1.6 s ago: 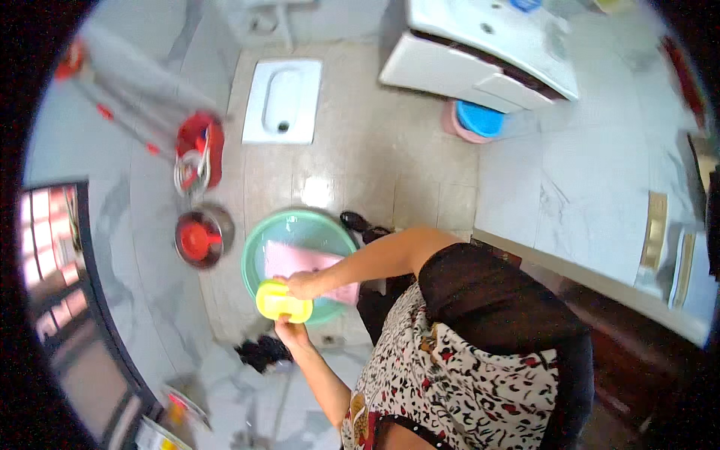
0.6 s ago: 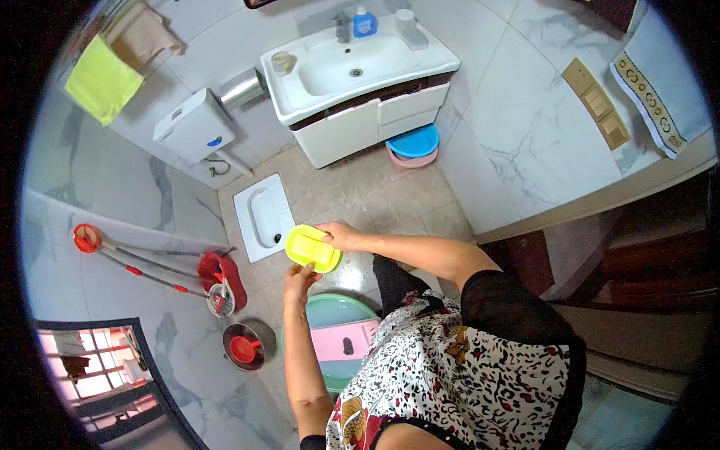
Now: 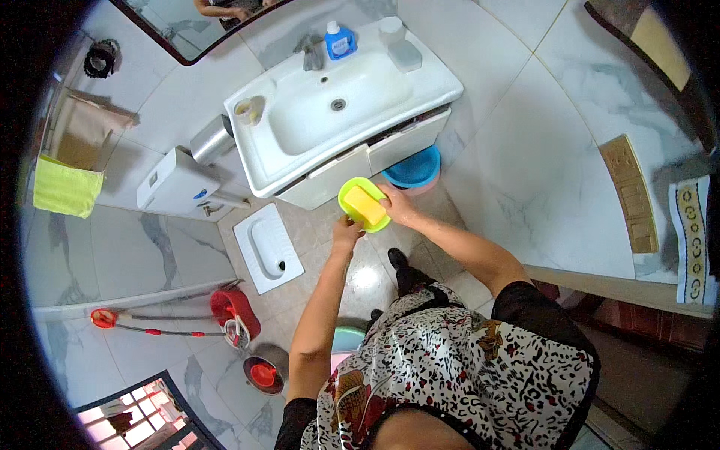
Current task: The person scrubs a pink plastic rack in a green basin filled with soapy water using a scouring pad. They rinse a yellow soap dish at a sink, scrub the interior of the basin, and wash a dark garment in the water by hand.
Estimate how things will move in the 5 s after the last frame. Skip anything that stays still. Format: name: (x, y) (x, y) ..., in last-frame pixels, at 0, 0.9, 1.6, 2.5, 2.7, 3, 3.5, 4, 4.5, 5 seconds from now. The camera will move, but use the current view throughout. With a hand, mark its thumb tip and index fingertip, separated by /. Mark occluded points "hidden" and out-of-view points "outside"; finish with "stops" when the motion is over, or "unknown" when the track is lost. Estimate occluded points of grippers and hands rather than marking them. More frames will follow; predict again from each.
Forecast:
yellow soap dish with soap: (364, 205) (418, 117) (433, 95) (427, 114) hidden hidden hidden hidden hidden hidden
pink plastic washboard rack: (340, 360) (340, 360) (340, 360) (340, 360) (340, 360) (340, 360) (340, 360) (340, 360) (340, 360) (354, 332)
steel wool scouring pad: (355, 363) (355, 363) (355, 363) (355, 363) (355, 363) (355, 363) (355, 363) (355, 363) (355, 363) (348, 344)
left hand: (361, 218)/(360, 213) (419, 149)/(409, 131) (439, 111)/(438, 104) (321, 219)/(317, 215) (319, 282)/(314, 281) (344, 344)/(342, 342) (366, 389)/(365, 389) (373, 385)/(370, 384) (374, 371)/(375, 367) (355, 356)/(356, 350)
right hand: (381, 199)/(376, 185) (434, 122)/(431, 113) (447, 99)/(451, 101) (320, 192)/(311, 194) (312, 223)/(305, 225) (300, 261)/(296, 260) (282, 325)/(279, 324) (298, 343)/(298, 342) (362, 353)/(354, 355) (348, 344)/(343, 345)

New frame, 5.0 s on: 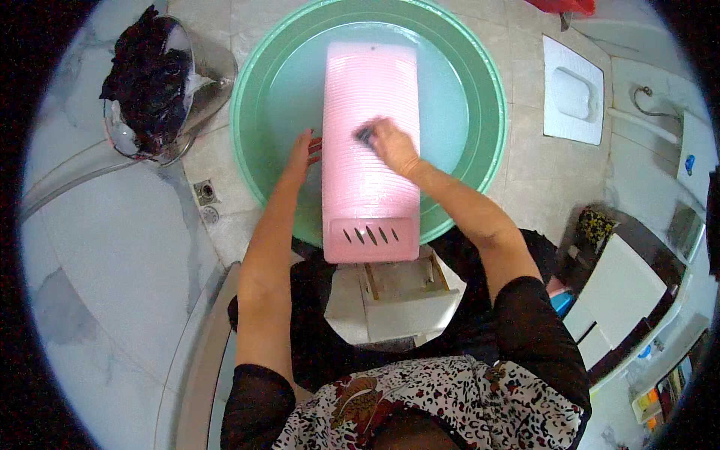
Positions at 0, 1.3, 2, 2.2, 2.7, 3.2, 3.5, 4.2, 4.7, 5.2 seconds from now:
pink plastic washboard rack: (371, 152) (376, 156) (374, 158) (367, 169) (367, 160) (369, 143) (375, 144) (371, 144) (376, 142) (345, 163)
steel wool scouring pad: (367, 135) (395, 45) (405, 107) (425, 104) (417, 105) (345, 240) (359, 210) (421, 206) (429, 172) (369, 172)
left hand: (308, 127)/(314, 128) (322, 110)/(325, 118) (323, 101)/(330, 107) (325, 131)/(322, 128) (336, 162)/(329, 154) (319, 158)/(326, 155) (337, 159)/(328, 152) (337, 159)/(318, 145) (347, 161)/(320, 158) (365, 140)/(354, 125)
right hand: (370, 135)/(371, 123) (389, 43)/(397, 39) (411, 94)/(414, 92) (428, 97)/(433, 97) (406, 108)/(420, 99) (350, 240)/(344, 232) (360, 212)/(362, 202) (419, 208)/(426, 193) (431, 151)/(419, 153) (364, 183)/(373, 174)

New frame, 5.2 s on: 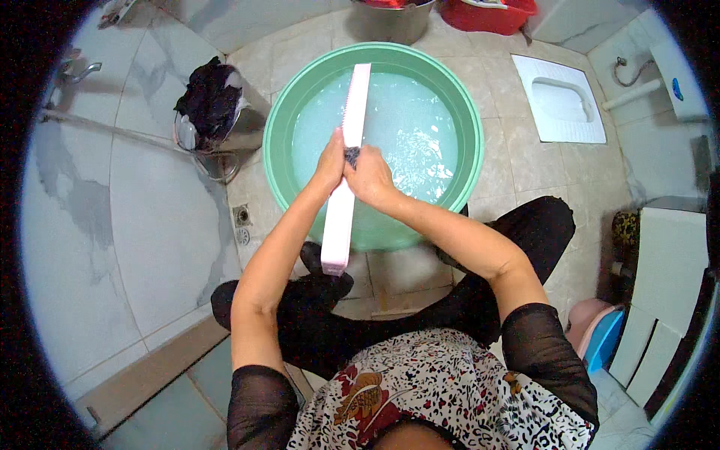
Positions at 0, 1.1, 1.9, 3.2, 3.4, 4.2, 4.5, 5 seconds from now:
pink plastic washboard rack: (347, 169) (356, 160) (360, 172) (368, 159) (363, 160) (368, 160) (370, 163) (359, 173)
steel wool scouring pad: (352, 156) (420, 118) (365, 120) (367, 106) (351, 120) (376, 98) (379, 102) (385, 126)
left hand: (344, 130)/(345, 132) (303, 172)/(316, 140) (333, 174)/(323, 169) (376, 172)/(380, 152) (369, 174)/(373, 153) (375, 171)/(377, 149) (376, 176)/(378, 154) (369, 182)/(369, 160)
right hand: (346, 161)/(356, 159) (409, 103)/(418, 107) (369, 122)/(368, 118) (374, 105)/(374, 103) (353, 121)/(358, 118) (378, 98)/(379, 94) (381, 103)/(381, 101) (390, 129)/(392, 126)

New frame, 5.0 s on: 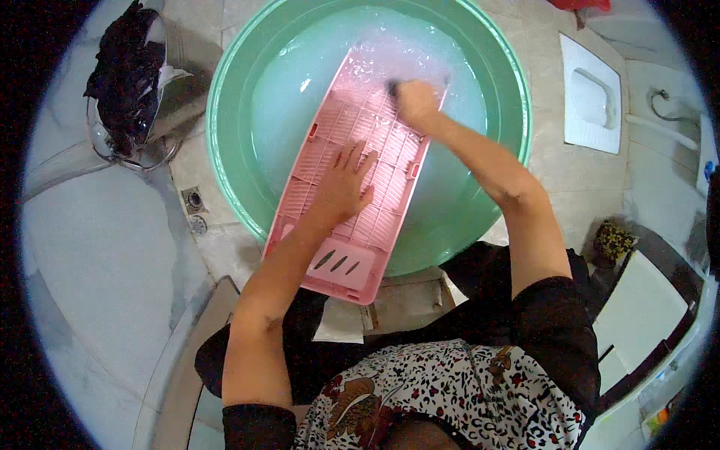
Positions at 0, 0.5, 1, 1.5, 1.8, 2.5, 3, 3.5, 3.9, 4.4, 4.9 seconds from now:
pink plastic washboard rack: (358, 169) (359, 173) (359, 175) (364, 186) (361, 185) (369, 179) (366, 178) (367, 179) (372, 186) (384, 193) (406, 187)
steel wool scouring pad: (394, 89) (406, 120) (403, 120) (405, 117) (378, 128) (352, 218) (327, 273) (352, 147) (328, 124) (354, 118) (327, 90)
left hand: (371, 182)/(374, 150) (372, 181)/(376, 149) (374, 179)/(378, 149) (370, 184)/(375, 146) (314, 150)/(305, 147) (324, 153)/(323, 153) (321, 148)/(320, 149) (330, 151)/(327, 143) (322, 184)/(319, 174) (314, 126)/(321, 131) (318, 129)/(311, 126)
right hand: (402, 95)/(403, 91) (415, 119)/(417, 115) (408, 120)/(410, 112) (411, 121)/(413, 112) (385, 130)/(390, 119) (360, 219)/(343, 209) (338, 268)/(324, 262) (366, 143)/(359, 134) (341, 119)/(343, 114) (345, 122)/(352, 112) (313, 100)/(307, 94)

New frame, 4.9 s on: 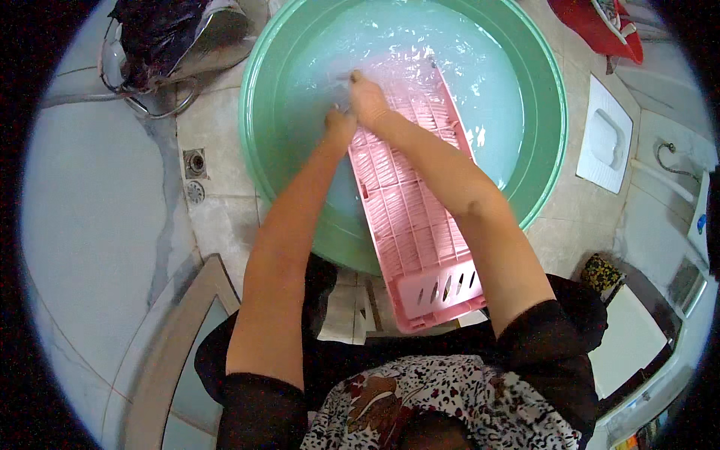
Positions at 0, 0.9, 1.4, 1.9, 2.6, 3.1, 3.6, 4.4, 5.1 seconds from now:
pink plastic washboard rack: (407, 191) (389, 197) (382, 200) (383, 204) (387, 204) (386, 203) (385, 202) (401, 205) (394, 204)
steel wool scouring pad: (348, 79) (357, 79) (327, 85) (370, 81) (318, 108) (308, 113) (345, 116) (392, 96) (374, 111)
left hand: (322, 121)/(313, 118) (311, 97)/(305, 79) (300, 99)/(289, 79) (306, 92)/(299, 73) (308, 80)/(305, 78) (292, 71)/(291, 78) (292, 73)/(287, 80) (313, 98)/(303, 79) (366, 120)/(353, 114)
right hand: (332, 86)/(325, 80) (370, 82)/(360, 74) (340, 89)/(340, 84) (374, 90)/(376, 86) (327, 107)/(323, 101) (321, 114)/(313, 109) (358, 114)/(351, 106) (387, 110)/(390, 104) (386, 111)/(388, 109)

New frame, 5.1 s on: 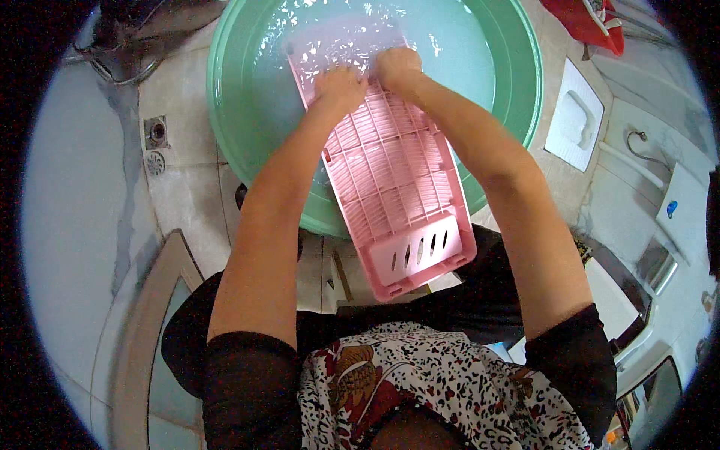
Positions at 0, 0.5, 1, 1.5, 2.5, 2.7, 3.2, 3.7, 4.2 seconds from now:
pink plastic washboard rack: (382, 160) (374, 160) (377, 156) (370, 157) (370, 157) (373, 158) (371, 158) (368, 160) (362, 159)
steel wool scouring pad: (375, 67) (397, 100) (404, 101) (382, 102) (400, 88) (406, 95) (404, 88) (398, 84) (393, 93)
left hand: (365, 74)/(352, 68) (361, 76)/(346, 69) (366, 75)/(350, 58) (361, 78)/(345, 68) (408, 95)/(413, 88) (412, 95)/(413, 89) (405, 101)/(413, 94) (396, 93)/(398, 89) (392, 95)/(395, 89)
right hand: (386, 68)/(388, 67) (396, 117)/(398, 115) (400, 121)/(403, 116) (380, 119)/(388, 114) (424, 135)/(433, 113) (424, 134)/(431, 114) (420, 136)/(434, 114) (422, 134)/(428, 116) (419, 133)/(425, 118)

